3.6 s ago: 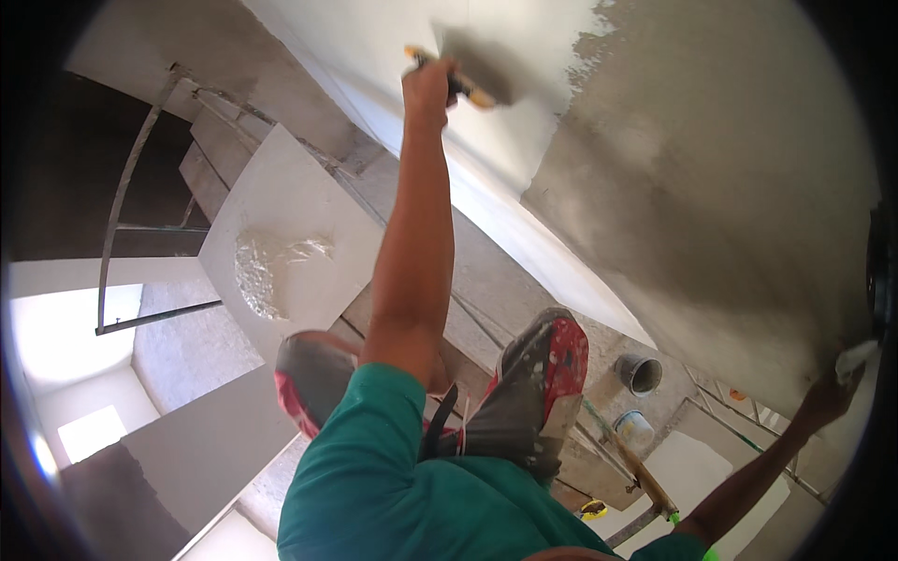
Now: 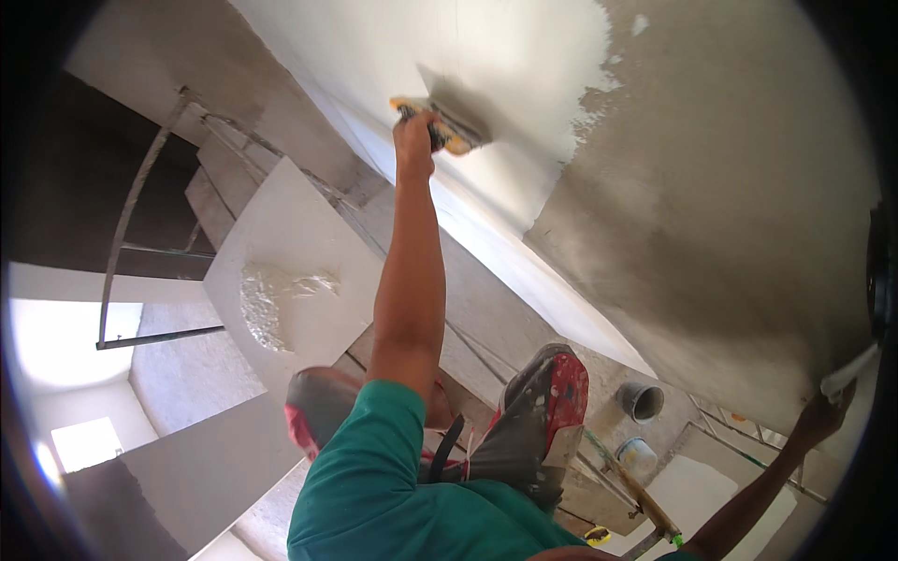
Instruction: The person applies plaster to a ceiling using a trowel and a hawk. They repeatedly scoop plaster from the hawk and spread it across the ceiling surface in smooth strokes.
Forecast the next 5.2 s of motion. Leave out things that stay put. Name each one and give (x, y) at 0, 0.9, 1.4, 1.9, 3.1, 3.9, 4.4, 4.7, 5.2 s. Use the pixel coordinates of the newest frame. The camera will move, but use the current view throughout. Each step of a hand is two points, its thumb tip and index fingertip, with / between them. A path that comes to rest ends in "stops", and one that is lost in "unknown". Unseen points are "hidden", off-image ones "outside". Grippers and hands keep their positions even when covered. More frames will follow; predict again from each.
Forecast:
wide plastering blade with yellow and black handle: (445, 123) (457, 237) (476, 226) (483, 184) (457, 278) (449, 234) (489, 239) (492, 225) (595, 92)
small metal putty knife: (845, 376) hidden hidden (840, 390) (591, 305) (798, 323) (813, 385) (799, 363) (768, 307)
left hand: (434, 114)/(435, 115) (451, 237)/(452, 238) (473, 226)/(471, 226) (473, 179)/(472, 177) (461, 330)/(451, 285) (446, 237)/(445, 238) (488, 240)/(487, 242) (491, 224)/(490, 224) (527, 19)/(527, 39)

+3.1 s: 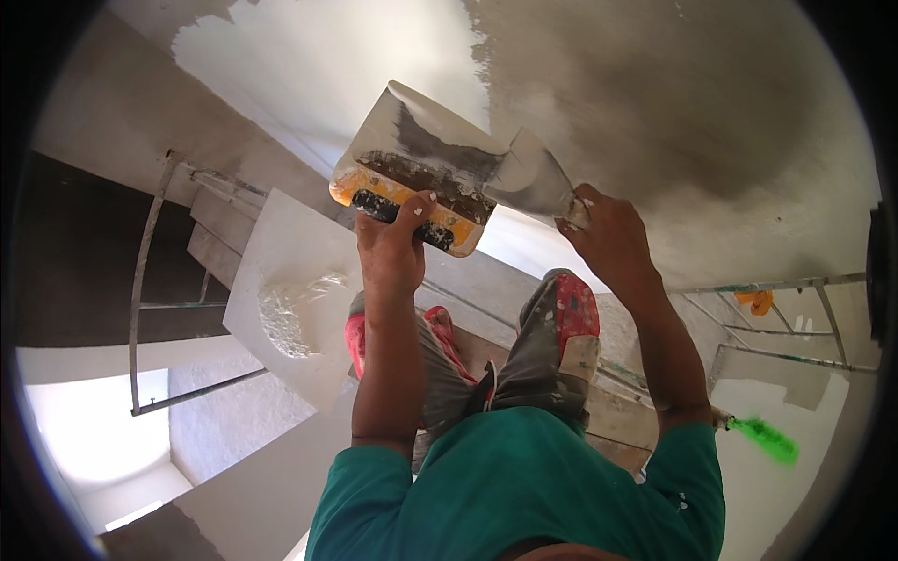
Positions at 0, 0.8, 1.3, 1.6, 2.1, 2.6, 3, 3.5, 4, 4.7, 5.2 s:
wide plastering blade with yellow and black handle: (418, 165) (431, 205) (469, 205) (467, 190) (487, 43) (417, 181) (448, 204) (443, 179) (395, 27) (394, 185) (429, 187)
small metal putty knife: (535, 182) (746, 164) (785, 208) (764, 196) (705, 154) (732, 167) (790, 215) (753, 195) (690, 150) (742, 169) (775, 205)
left hand: (430, 196)/(417, 175) (429, 208)/(428, 209) (468, 207)/(468, 209) (465, 189)/(465, 190) (425, 13)/(430, 25) (412, 186)/(409, 184) (443, 204)/(444, 206) (437, 178)/(438, 178) (383, 21)/(386, 30) (392, 185)/(390, 185) (425, 187)/(427, 190)
right hand: (566, 223)/(580, 201) (741, 178)/(744, 155) (767, 204)/(776, 186) (749, 192)/(757, 176) (716, 170)/(724, 148) (738, 184)/(746, 160) (773, 208)/(783, 199) (746, 192)/(749, 178) (716, 169)/(720, 151) (745, 187)/(754, 167) (755, 195)/(764, 183)

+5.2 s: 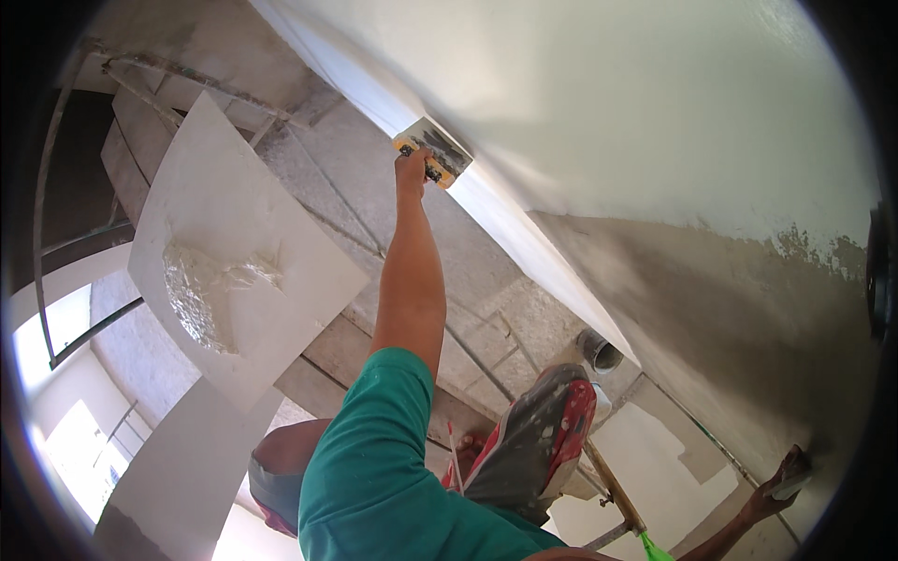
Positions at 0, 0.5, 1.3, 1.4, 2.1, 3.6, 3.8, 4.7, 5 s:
wide plastering blade with yellow and black handle: (434, 151) (443, 114) hidden hidden outside (400, 159) (413, 135) hidden outside
small metal putty knife: (791, 482) (790, 440) (796, 395) (796, 397) (679, 443) (819, 443) (813, 467) (787, 439) (783, 451)
left hand: (428, 150)/(428, 152) (431, 103)/(433, 106) unknown
right hand: (790, 460)/(801, 451) (786, 441)/(803, 432) (788, 419)/(806, 410) (789, 421)/(807, 412) (675, 470)/(699, 451) (804, 429)/(821, 414) (829, 438)/(819, 425) (786, 433)/(795, 419) (786, 432)/(791, 417)

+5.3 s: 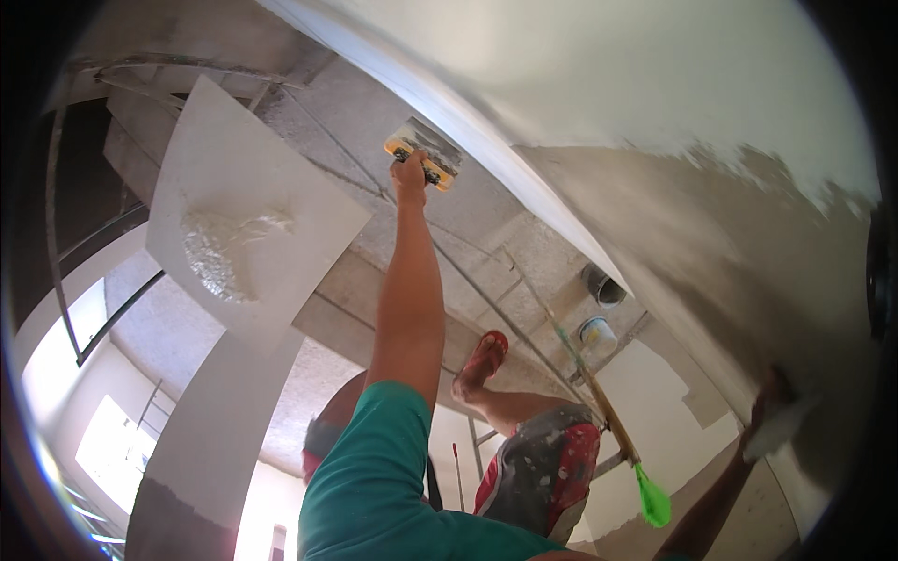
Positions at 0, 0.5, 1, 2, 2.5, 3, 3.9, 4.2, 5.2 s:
wide plastering blade with yellow and black handle: (425, 151) (454, 116) (527, 2) (346, 487) (457, 527) (276, 339) (270, 276) (229, 297) (283, 280)
small metal putty knife: (779, 428) (772, 462) (751, 379) (639, 451) (591, 448) (543, 361) (497, 237) stops
left hand: (422, 151)/(420, 153) (453, 114)/(450, 113) outside (347, 509)/(335, 485) (450, 537)/(451, 526) (281, 356)/(271, 338) (269, 292)/(266, 276) (235, 310)/(231, 298) (285, 292)/(284, 275)
right hand: (790, 395)/(790, 376) (794, 424)/(799, 402) (747, 370)/(757, 353) (614, 484)/(633, 468) (557, 477)/(573, 459) (523, 392)/(539, 380) (492, 263)/(502, 258) (487, 269)/(497, 265) (495, 269)/(503, 263)

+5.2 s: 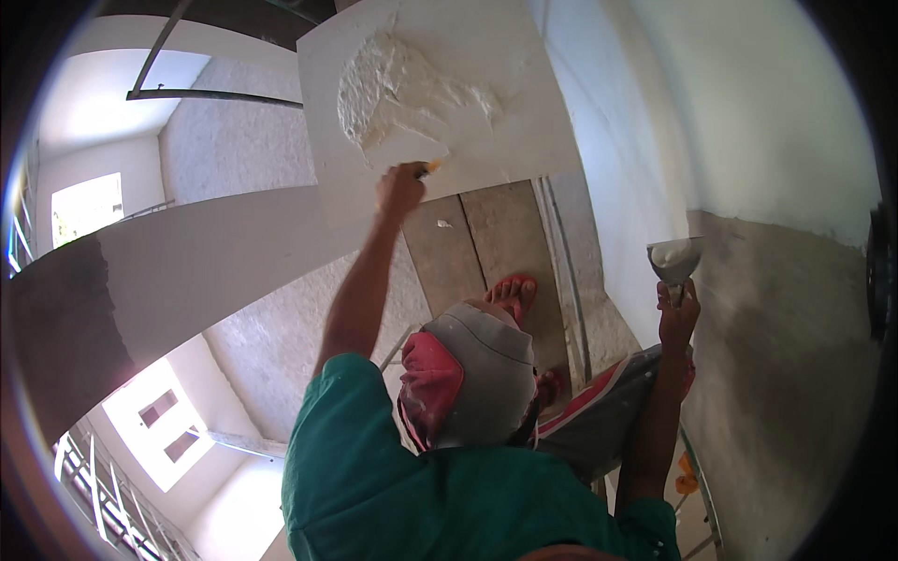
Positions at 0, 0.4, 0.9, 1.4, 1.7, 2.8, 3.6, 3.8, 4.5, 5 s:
wide plastering blade with yellow and black handle: (418, 168) (416, 150) (405, 167) (366, 126) (387, 129) (443, 150) (421, 183) (357, 142) (443, 183) (363, 138)
left hand: (411, 180)/(422, 165) (410, 161)/(421, 147) (402, 176)/(410, 163) (371, 136)/(378, 122) (393, 147)/(401, 131) (439, 158)/(442, 145) (413, 189)/(417, 178) (359, 156)/(359, 148) (437, 189)/(448, 168) (366, 154)/(367, 145)

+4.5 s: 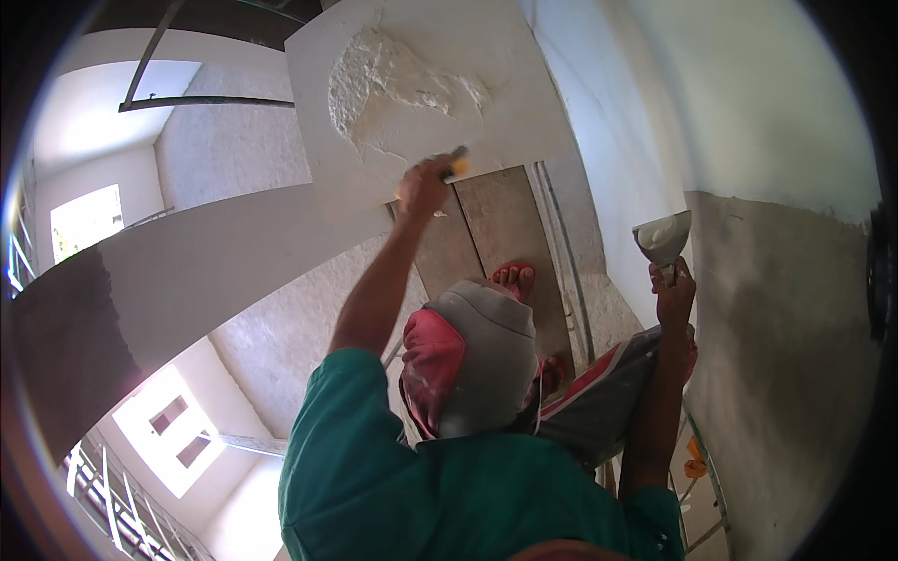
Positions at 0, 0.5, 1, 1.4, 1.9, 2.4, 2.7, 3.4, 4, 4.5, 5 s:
wide plastering blade with yellow and black handle: (439, 170) (360, 130) (402, 131) (379, 146) (441, 164) (427, 176) (438, 186) (388, 139) (391, 111) (385, 143) (437, 152)
left hand: (433, 176)/(444, 156) (363, 145)/(364, 137) (411, 141)/(409, 118) (383, 156)/(389, 140) (437, 175)/(448, 156) (419, 181)/(431, 155) (424, 185)/(430, 164) (391, 154)/(394, 140) (401, 124)/(411, 109) (386, 155)/(392, 140) (430, 161)/(439, 144)

